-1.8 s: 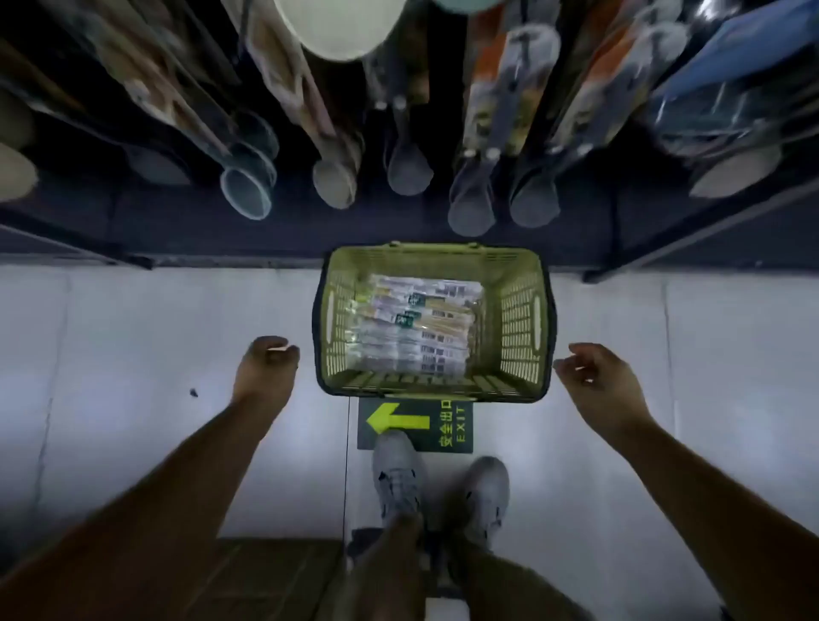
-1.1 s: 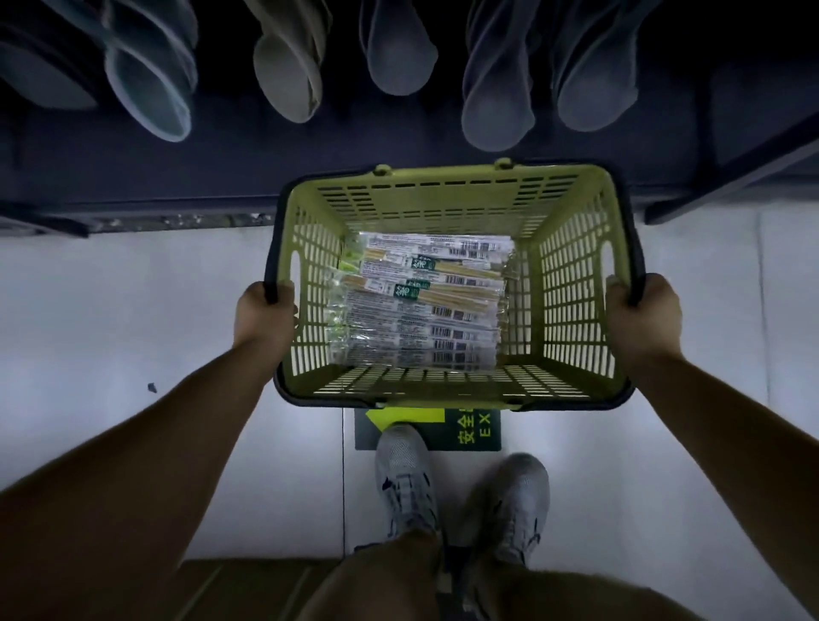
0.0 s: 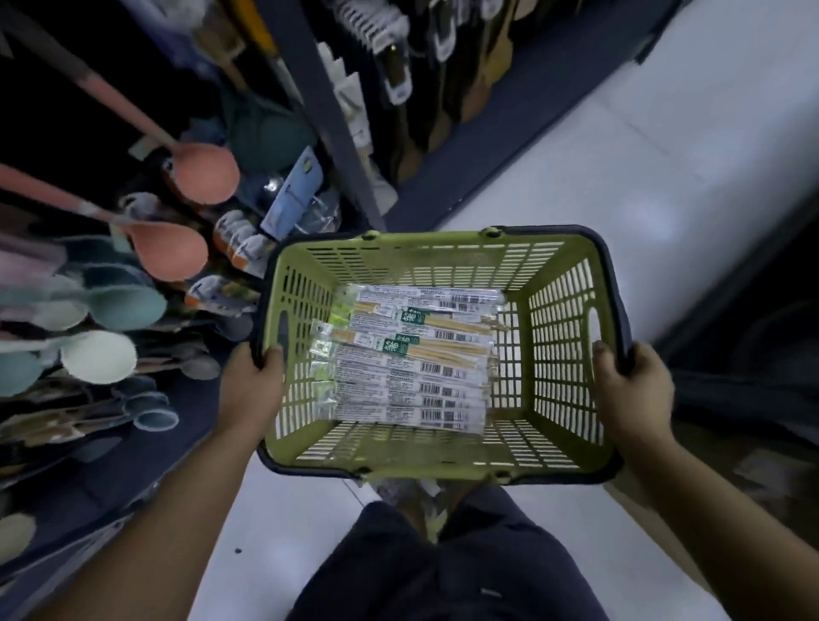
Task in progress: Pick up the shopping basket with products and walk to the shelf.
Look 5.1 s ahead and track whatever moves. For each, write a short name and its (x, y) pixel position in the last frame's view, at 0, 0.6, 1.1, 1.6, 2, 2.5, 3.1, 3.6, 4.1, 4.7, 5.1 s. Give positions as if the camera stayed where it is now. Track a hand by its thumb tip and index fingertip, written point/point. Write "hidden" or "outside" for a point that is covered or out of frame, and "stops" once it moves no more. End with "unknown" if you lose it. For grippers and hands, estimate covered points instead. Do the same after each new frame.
green shopping basket: (442, 356) (624, 181) (785, 36) outside outside outside outside outside outside outside outside
left hand: (273, 345)/(272, 358) (470, 109)/(457, 125) outside outside outside outside outside outside outside outside outside
right hand: (603, 342)/(602, 354) (810, 224)/(794, 244) outside outside outside outside outside outside outside outside outside

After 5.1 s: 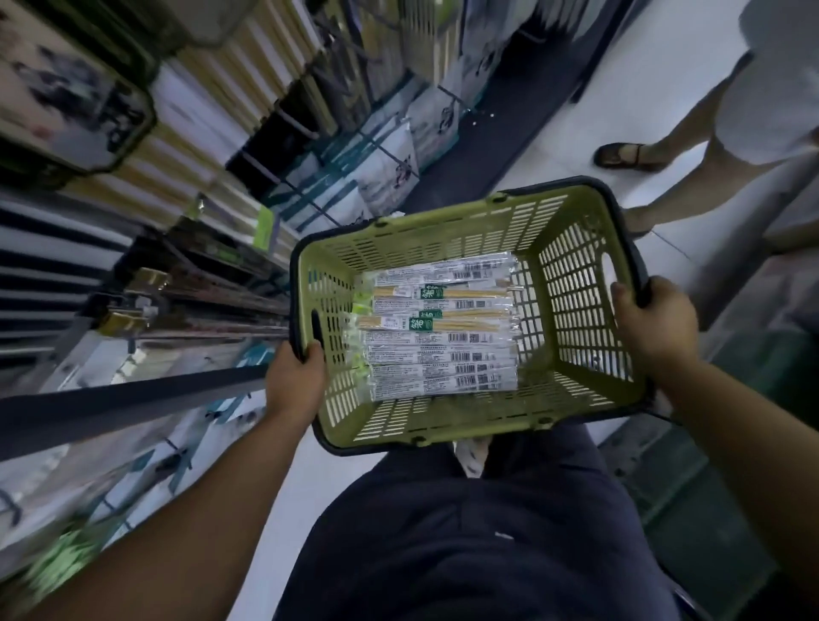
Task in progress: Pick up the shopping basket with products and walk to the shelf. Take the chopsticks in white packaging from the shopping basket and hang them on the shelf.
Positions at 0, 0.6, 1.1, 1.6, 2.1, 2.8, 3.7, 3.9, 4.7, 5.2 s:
green shopping basket: (471, 320) (474, 279) (462, 300) stops
bunch of white chopstick packs: hidden hidden hidden hidden hidden (440, 314) (408, 341) (403, 350) (407, 345) (424, 331)
left hand: (314, 343)/(311, 351) (350, 344)/(352, 357) (393, 363)/(399, 373) (404, 350)/(407, 358) (401, 348)/(405, 355) (403, 344)/(404, 351) (400, 339)/(402, 336) (395, 344)/(397, 345) (406, 338)/(406, 337) (425, 324)/(415, 318)
right hand: (622, 281)/(625, 299) (575, 203)/(586, 218) (514, 231)/(527, 239) (501, 233)/(511, 240) (464, 284)/(464, 286) (449, 315)/(448, 309) (434, 327)/(437, 326) (453, 325)/(447, 314) (441, 312)/(444, 312) (416, 323)/(415, 320)

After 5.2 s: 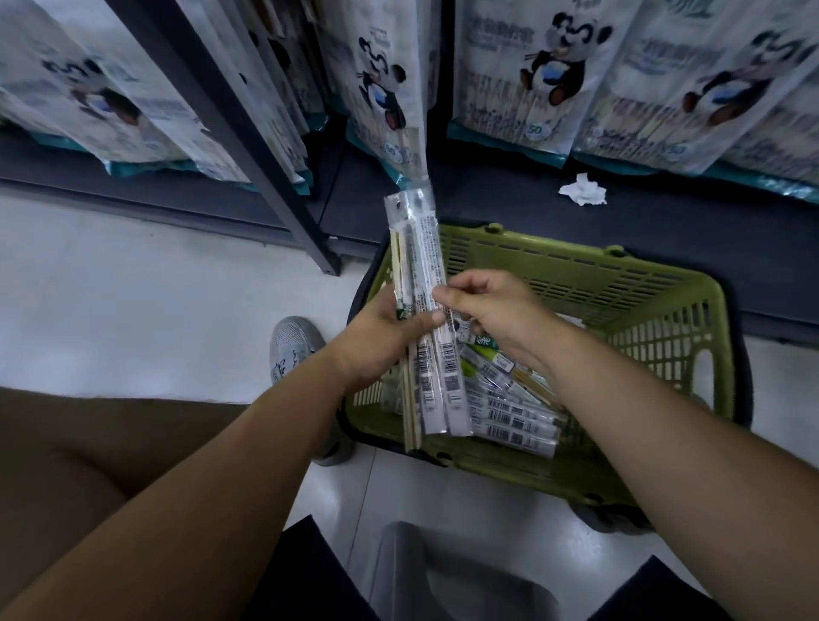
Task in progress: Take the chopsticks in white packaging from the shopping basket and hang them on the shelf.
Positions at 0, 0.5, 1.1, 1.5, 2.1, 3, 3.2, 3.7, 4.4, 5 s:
bunch of white chopstick packs: (424, 320) (388, 303) (401, 303) (410, 310) (399, 307) (405, 307) (409, 311) (416, 320) (422, 314) (493, 290)
left hand: (439, 313)/(440, 291) (400, 297)/(397, 282) (411, 304)/(411, 290) (420, 296)/(426, 289) (413, 295)/(410, 289) (417, 292)/(413, 288) (419, 295)/(420, 287) (435, 304)/(430, 292) (441, 302)/(430, 289) (514, 291)/(507, 273)
right hand: (429, 292)/(436, 289) (490, 350)/(499, 321) (481, 312)/(487, 302) (409, 325)/(433, 321) (492, 329)/(502, 304) (492, 305)/(498, 305) (445, 314)/(447, 297) (481, 306)/(477, 307) (504, 320)/(503, 318) (518, 314)/(523, 303)

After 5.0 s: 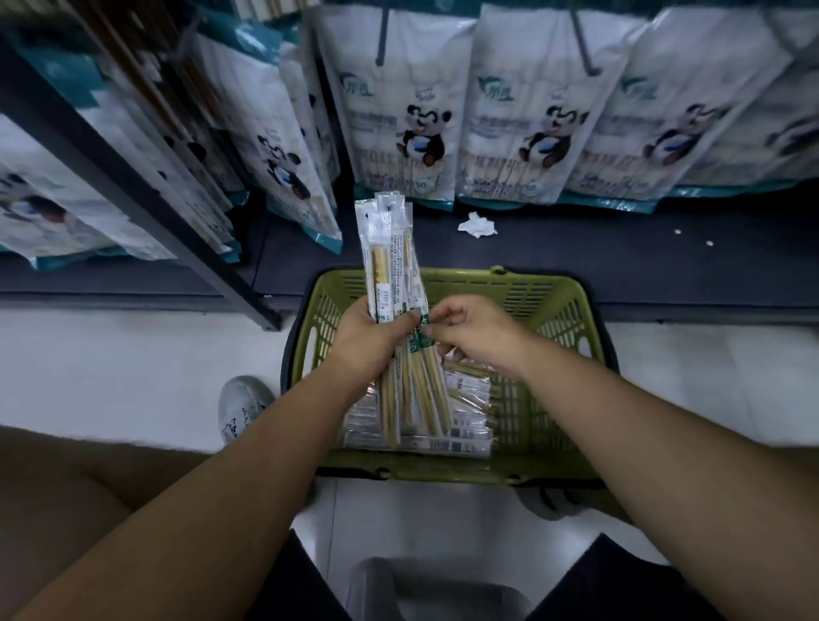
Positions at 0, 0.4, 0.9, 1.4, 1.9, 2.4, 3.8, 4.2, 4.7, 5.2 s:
bunch of white chopstick packs: (399, 318) (416, 256) outside outside outside outside outside outside outside outside
left hand: (416, 315)/(409, 302) (440, 258)/(442, 231) outside outside outside outside outside outside outside outside
right hand: (423, 333)/(426, 324) (455, 199)/(458, 192) outside unknown

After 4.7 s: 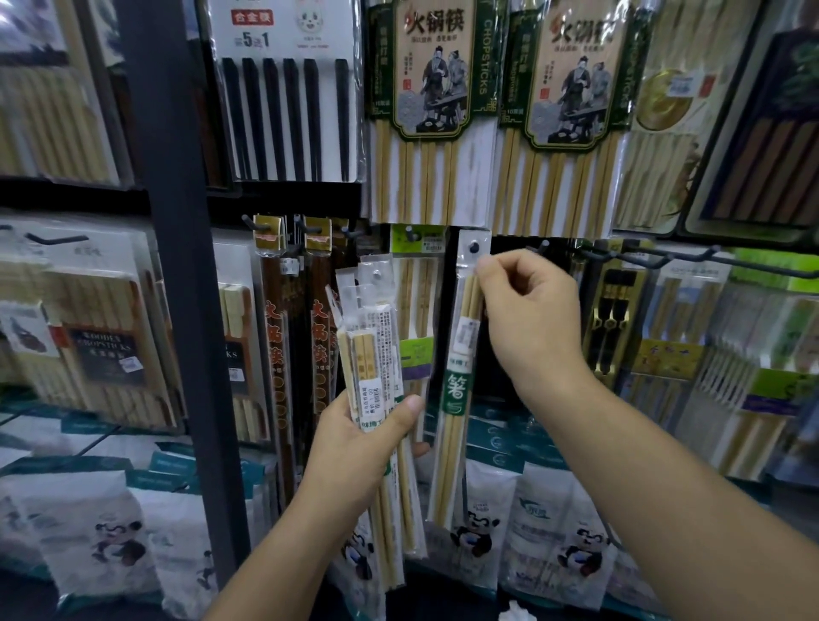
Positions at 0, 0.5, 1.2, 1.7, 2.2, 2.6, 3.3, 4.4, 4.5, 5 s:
bunch of white chopstick packs: (377, 420) (385, 432) (388, 429) (388, 426) (395, 431) (388, 430) (388, 430) (393, 434) (385, 429) (385, 436)
white chopstick pack: (457, 382) (463, 366) (470, 368) hidden hidden hidden hidden hidden hidden hidden
white chopstick pack: hidden hidden (436, 393) (465, 359) (454, 347) (470, 374) hidden hidden hidden hidden
white chopstick pack: hidden hidden hidden hidden hidden (430, 418) (462, 364) (462, 363) hidden hidden
white chopstick pack: hidden hidden hidden hidden hidden hidden hidden (431, 407) (443, 388) (461, 373)
left hand: (416, 400)/(413, 381) (427, 412)/(406, 375) (429, 395)/(426, 371) (420, 399)/(422, 389) (429, 410)/(433, 393) (431, 403)/(429, 376) (420, 399)/(425, 386) (446, 409)/(438, 381) (431, 398)/(434, 387) (398, 366)/(415, 391)
right hand: (484, 258)/(473, 285) (487, 257)/(479, 292) (451, 285)/(443, 303) (487, 241)/(479, 276) (485, 271)/(481, 290) (447, 290)/(439, 310) (488, 244)/(479, 278) (453, 278)/(444, 304) (470, 261)/(459, 288) (487, 243)/(479, 284)

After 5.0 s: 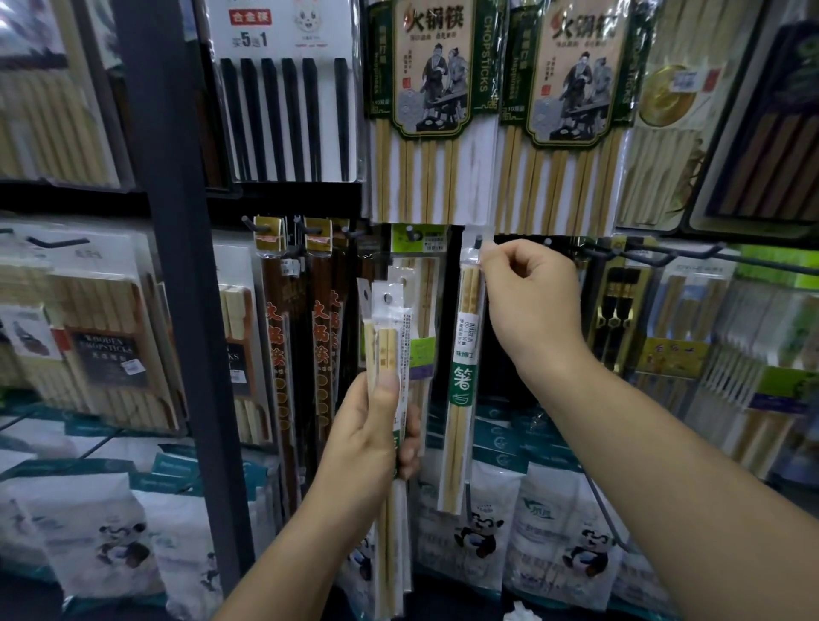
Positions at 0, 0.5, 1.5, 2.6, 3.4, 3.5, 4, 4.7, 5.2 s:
bunch of white chopstick packs: (386, 438) (388, 444) (391, 438) (397, 433) (396, 431) (395, 431) (411, 425) (396, 440) (440, 424)
white chopstick pack: hidden hidden hidden (416, 416) (476, 375) (469, 366) (463, 365) hidden hidden
white chopstick pack: hidden hidden hidden hidden hidden hidden (429, 428) (464, 375) (468, 366)
left hand: (399, 367)/(416, 392) (394, 382)/(416, 392) (384, 372)/(421, 383) (427, 376)/(442, 374) (405, 375)/(435, 377) (408, 379)/(439, 379) (434, 374)/(462, 373) (405, 369)/(416, 395) (451, 356)/(466, 368)
right hand: (488, 242)/(480, 283) (490, 256)/(486, 289) (485, 256)/(478, 284) (438, 288)/(432, 313) (491, 242)/(494, 289) (487, 247)/(487, 290) (451, 287)/(443, 316) (490, 244)/(484, 283) (480, 276)/(471, 307)

